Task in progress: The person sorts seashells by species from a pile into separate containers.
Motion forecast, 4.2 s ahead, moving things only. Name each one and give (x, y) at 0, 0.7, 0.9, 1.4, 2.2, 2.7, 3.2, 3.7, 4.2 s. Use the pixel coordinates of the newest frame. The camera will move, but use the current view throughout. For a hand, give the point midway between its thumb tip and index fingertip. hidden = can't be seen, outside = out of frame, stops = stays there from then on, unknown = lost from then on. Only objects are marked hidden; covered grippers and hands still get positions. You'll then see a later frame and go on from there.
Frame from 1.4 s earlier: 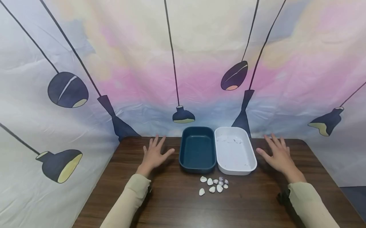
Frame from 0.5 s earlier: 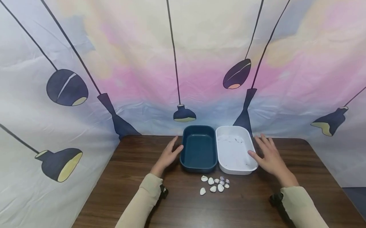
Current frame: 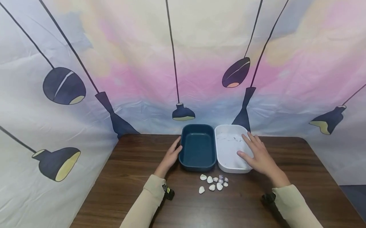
right hand: (236, 144) (214, 154) (209, 159) (200, 167) (191, 181) (189, 189) (190, 193) (191, 197) (194, 198)

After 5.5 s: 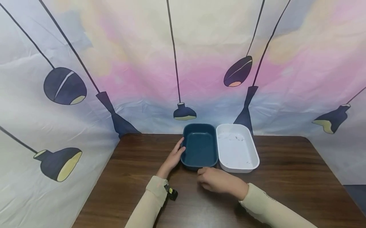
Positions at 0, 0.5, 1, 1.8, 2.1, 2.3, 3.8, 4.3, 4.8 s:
right hand: (196, 186) (195, 177) (194, 168) (191, 161) (190, 159) (190, 157) (192, 158) (194, 163) (193, 171)

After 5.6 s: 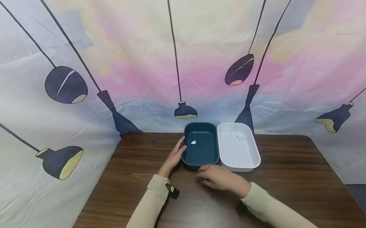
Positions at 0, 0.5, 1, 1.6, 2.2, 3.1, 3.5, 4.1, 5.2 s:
right hand: (195, 181) (195, 181) (195, 181) (195, 182) (197, 183) (194, 182) (194, 177) (194, 167) (194, 159)

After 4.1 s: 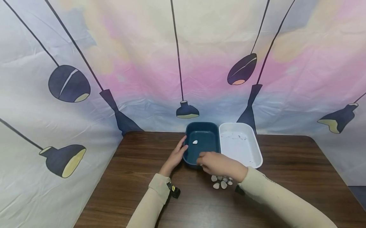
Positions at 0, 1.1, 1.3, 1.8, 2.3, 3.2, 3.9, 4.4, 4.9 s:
right hand: (195, 167) (195, 159) (195, 158) (196, 153) (199, 150) (199, 157) (203, 167) (203, 178) (207, 184)

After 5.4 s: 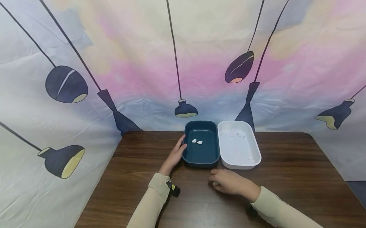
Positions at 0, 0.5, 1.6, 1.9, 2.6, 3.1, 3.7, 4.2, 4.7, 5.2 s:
white seashell: hidden hidden (214, 176) (210, 173) (207, 161) hidden hidden hidden (205, 145) (205, 145)
right hand: (208, 187) (208, 187) (204, 180) (202, 176) (199, 165) (200, 159) (198, 152) (200, 154) (202, 163) (204, 171)

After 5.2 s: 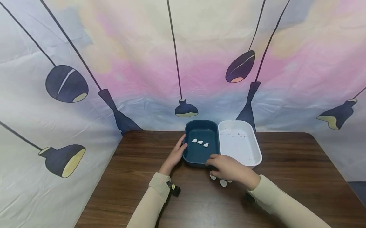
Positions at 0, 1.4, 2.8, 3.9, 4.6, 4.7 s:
white seashell: (213, 177) hidden (208, 161) (199, 155) (194, 150) (194, 150)
right hand: (204, 171) (204, 181) (200, 164) (193, 158) (198, 156) (199, 157)

